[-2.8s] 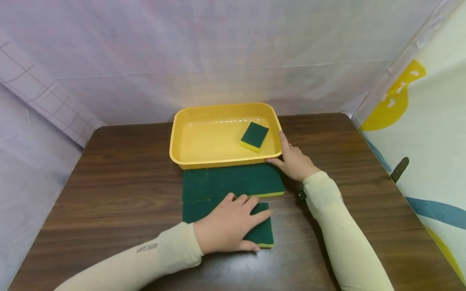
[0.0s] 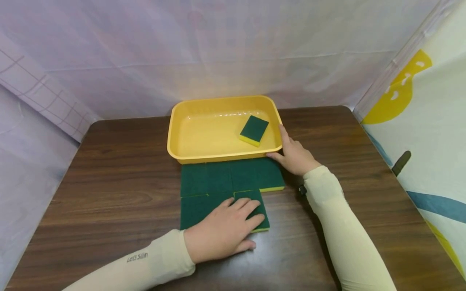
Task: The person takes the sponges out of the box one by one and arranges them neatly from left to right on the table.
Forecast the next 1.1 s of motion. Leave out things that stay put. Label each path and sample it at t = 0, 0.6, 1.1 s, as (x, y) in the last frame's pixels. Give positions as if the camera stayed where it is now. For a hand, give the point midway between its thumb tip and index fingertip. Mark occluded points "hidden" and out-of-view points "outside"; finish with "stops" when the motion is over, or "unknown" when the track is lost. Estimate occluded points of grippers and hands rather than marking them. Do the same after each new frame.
left hand: (259, 230) (261, 173) (252, 130)

